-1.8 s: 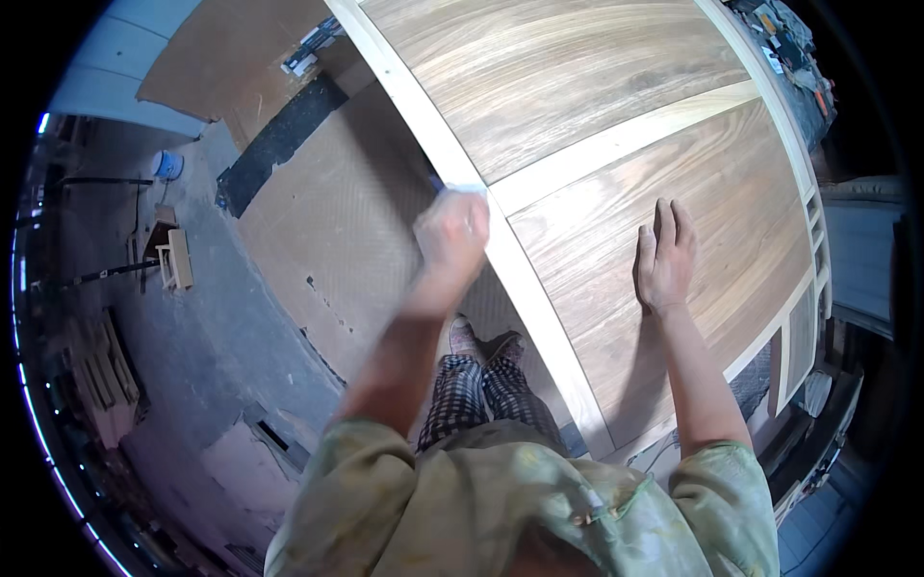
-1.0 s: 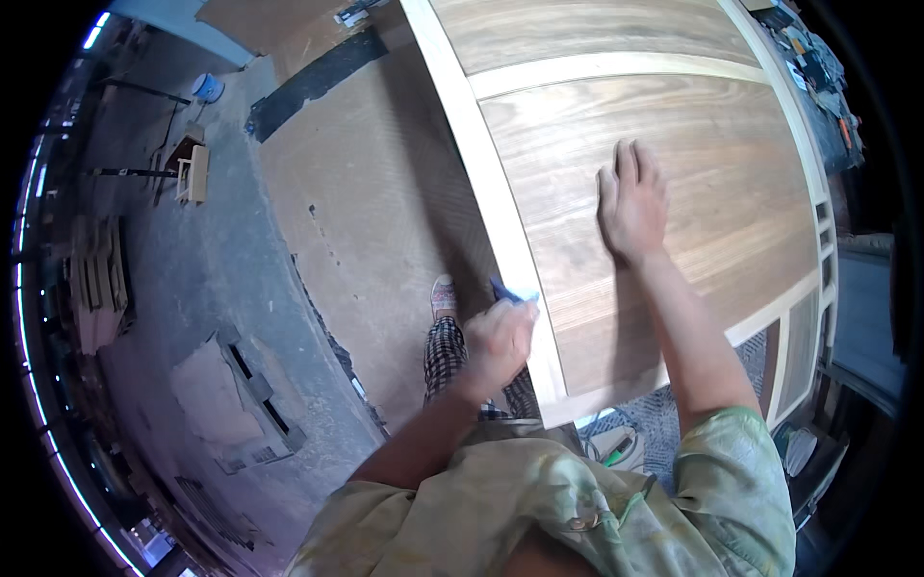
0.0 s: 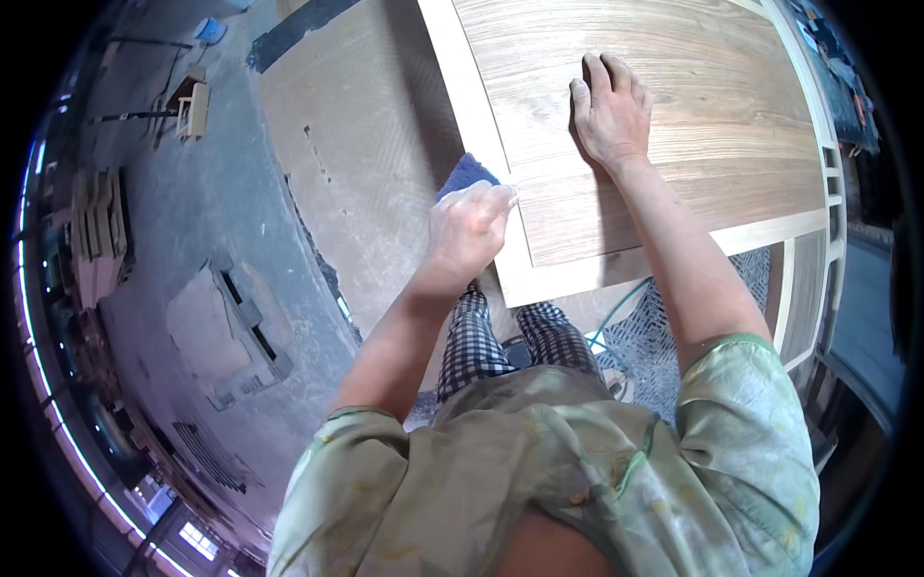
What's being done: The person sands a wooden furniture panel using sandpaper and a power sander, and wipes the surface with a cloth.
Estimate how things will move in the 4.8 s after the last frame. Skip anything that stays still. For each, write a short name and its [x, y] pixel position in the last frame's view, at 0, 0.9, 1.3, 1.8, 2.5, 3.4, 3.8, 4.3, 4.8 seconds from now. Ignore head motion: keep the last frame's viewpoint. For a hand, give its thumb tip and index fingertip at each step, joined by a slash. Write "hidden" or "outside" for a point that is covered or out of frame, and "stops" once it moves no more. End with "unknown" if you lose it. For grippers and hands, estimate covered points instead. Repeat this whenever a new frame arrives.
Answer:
purple abrasive pad with pale blue sandpaper disc: [471, 185] [475, 191] [454, 91] outside outside [734, 7] outside [725, 3] outside
left hand: [510, 205]/[507, 197] [502, 221]/[506, 217] [469, 108]/[469, 105] outside [472, 12]/outside [736, 26]/[742, 21] outside [720, 19]/[731, 14] [718, 7]/outside
right hand: [578, 82]/[592, 56] [574, 88]/[592, 63] [578, 97]/[594, 69] [585, 113]/[602, 84] [580, 109]/[598, 83] [599, 111]/[627, 96] [680, 122]/[709, 125] [670, 113]/[705, 120] [676, 123]/[707, 126]

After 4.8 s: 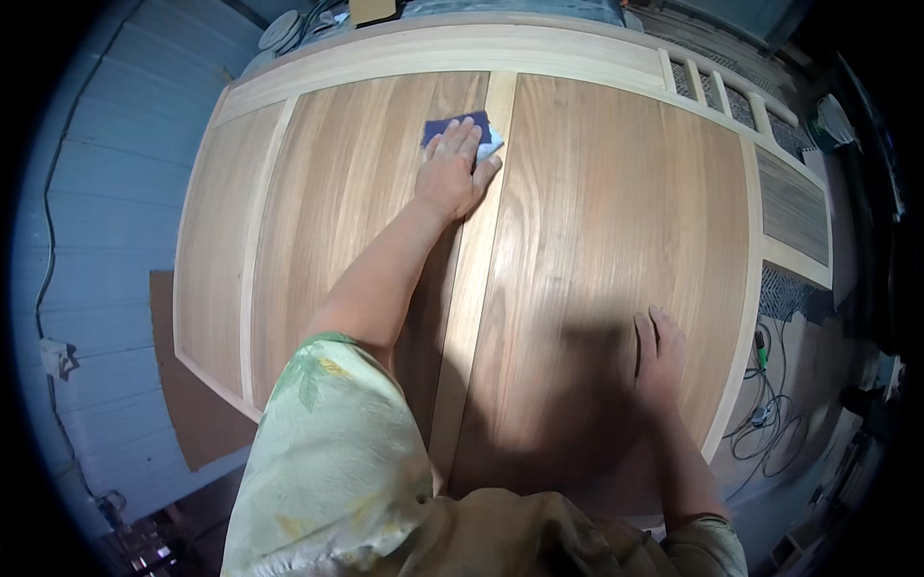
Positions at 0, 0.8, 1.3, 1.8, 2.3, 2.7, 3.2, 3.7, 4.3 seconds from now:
purple abrasive pad with pale blue sandpaper disc: [461, 137] [414, 430] [515, 302] [540, 149] [552, 452] [642, 462] [668, 485] [682, 480] [713, 368]
left hand: [491, 163]/[472, 131] [439, 459]/[429, 429] [533, 337]/[538, 302] [565, 178]/[561, 144] [555, 480]/[569, 457] [547, 441]/[545, 412] [548, 424]/[541, 396] [554, 421]/[542, 391] [653, 388]/[640, 354]
right hand: [628, 349]/[643, 317] [628, 336]/[645, 305] [621, 347]/[639, 315] [621, 352]/[637, 320] [615, 358]/[635, 321] [632, 482]/[634, 460] [650, 505]/[664, 483] [671, 496]/[687, 478] [707, 391]/[717, 367]

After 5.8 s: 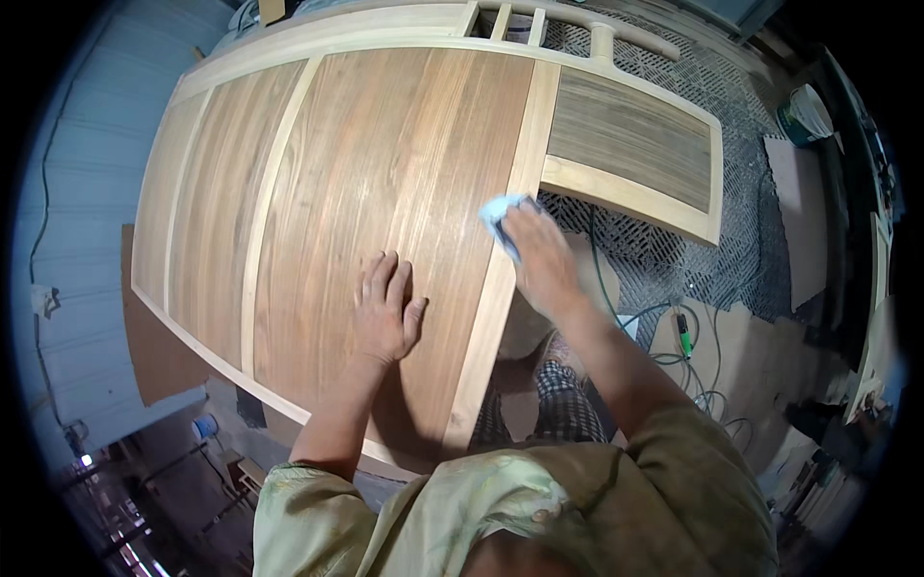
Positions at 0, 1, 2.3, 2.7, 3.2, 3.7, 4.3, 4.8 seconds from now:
purple abrasive pad with pale blue sandpaper disc: [510, 222] [589, 203] [707, 163] [717, 198] [707, 190] [714, 165] [683, 118] [702, 152]
left hand: [420, 301]/[404, 264] [403, 305]/[389, 270] [516, 188]/[490, 152] [511, 189]/[490, 150] [553, 166]/[531, 125] [605, 143]/[586, 101] stops
right hand: [518, 259]/[505, 233] [571, 227]/[582, 193] [701, 184]/[708, 167] [711, 205]/[694, 214] [701, 205]/[714, 183] [714, 154]/[702, 142] [688, 140]/[686, 117] [709, 141]/[686, 145]

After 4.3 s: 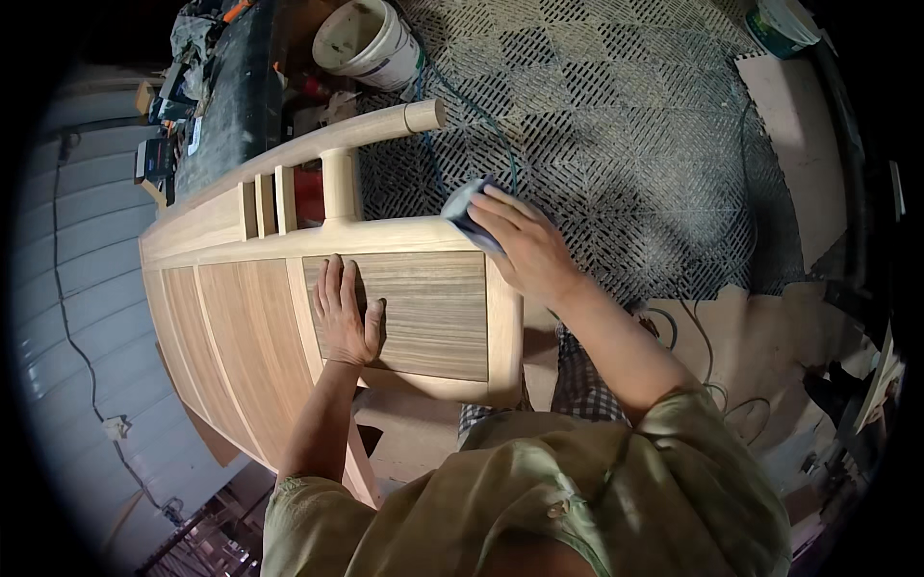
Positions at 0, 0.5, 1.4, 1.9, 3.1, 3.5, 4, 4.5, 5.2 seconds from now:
purple abrasive pad with pale blue sandpaper disc: [476, 213] [531, 237] [469, 257] [459, 251] [438, 209] [404, 238] [510, 215] [440, 243] [330, 237]
left hand: [377, 301]/[347, 260] [375, 304]/[346, 262] [380, 292]/[351, 258] [323, 331]/[295, 323] [343, 312]/[314, 325] [342, 314]/[314, 325] [341, 316]/[313, 327] [340, 313]/[312, 325] [349, 305]/[316, 318]
right hand: [491, 244]/[481, 210] [533, 223]/[511, 228] [494, 285]/[460, 274] [476, 266]/[438, 265] [443, 220]/[446, 221] [434, 241]/[398, 235] [503, 227]/[486, 226] [461, 239]/[426, 238] [337, 230]/[315, 235]

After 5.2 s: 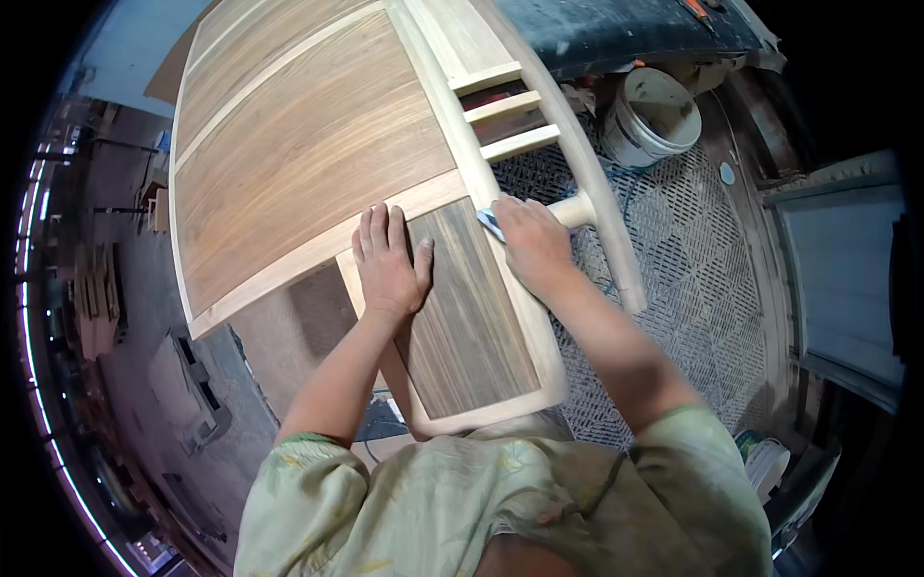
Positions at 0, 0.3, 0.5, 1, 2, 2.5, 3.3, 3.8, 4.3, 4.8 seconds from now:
purple abrasive pad with pale blue sandpaper disc: [498, 222] [515, 217] [507, 202] [445, 194] [402, 226] [383, 242] [382, 250] [385, 286] [384, 103] [487, 45]
left hand: [421, 248]/[389, 213] [428, 256]/[395, 221] [429, 256]/[395, 219] [438, 222]/[433, 185] [433, 204]/[427, 205] [409, 234]/[397, 230] [406, 248]/[381, 240] [414, 289]/[385, 274] [422, 124]/[398, 93] [523, 55]/[509, 34]
right hand: [507, 228]/[495, 204] [511, 224]/[494, 198] [512, 226]/[494, 196] [526, 189]/[517, 153] [547, 164]/[532, 132] [547, 74]/[541, 44] outside outside outside outside

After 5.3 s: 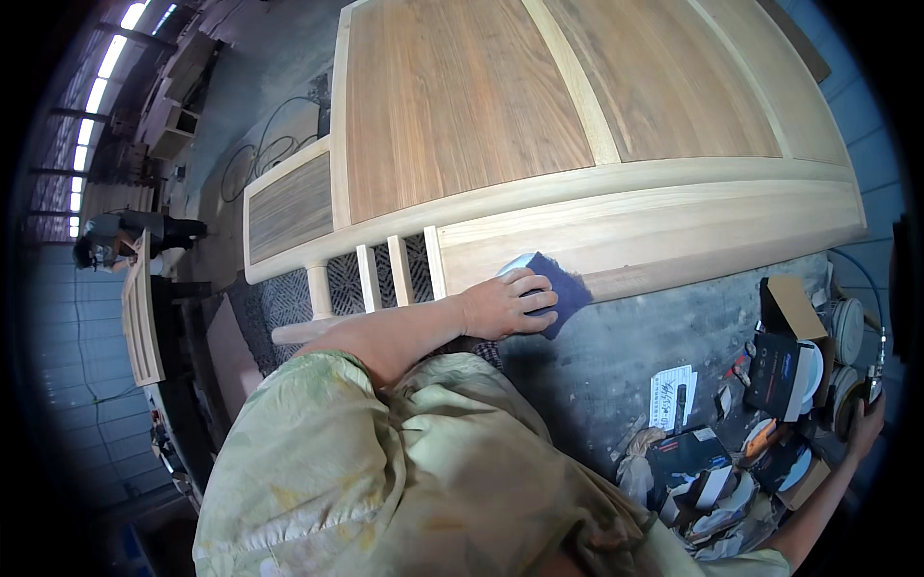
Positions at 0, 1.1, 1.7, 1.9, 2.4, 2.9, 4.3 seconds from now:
purple abrasive pad with pale blue sandpaper disc: [547, 293] [345, 350] [317, 257] [319, 257] [320, 260] [327, 260] [358, 307]
red and black power sander with yellow-green pad: hidden [381, 309] [374, 188] [379, 191] [360, 196] [416, 195] [560, 188]
left hand: [523, 324]/[554, 318] [356, 302]/[377, 308] [316, 233]/[312, 227] [319, 235]/[313, 229] [321, 232]/[314, 228] [325, 235]/[320, 230] [348, 299]/[361, 290]

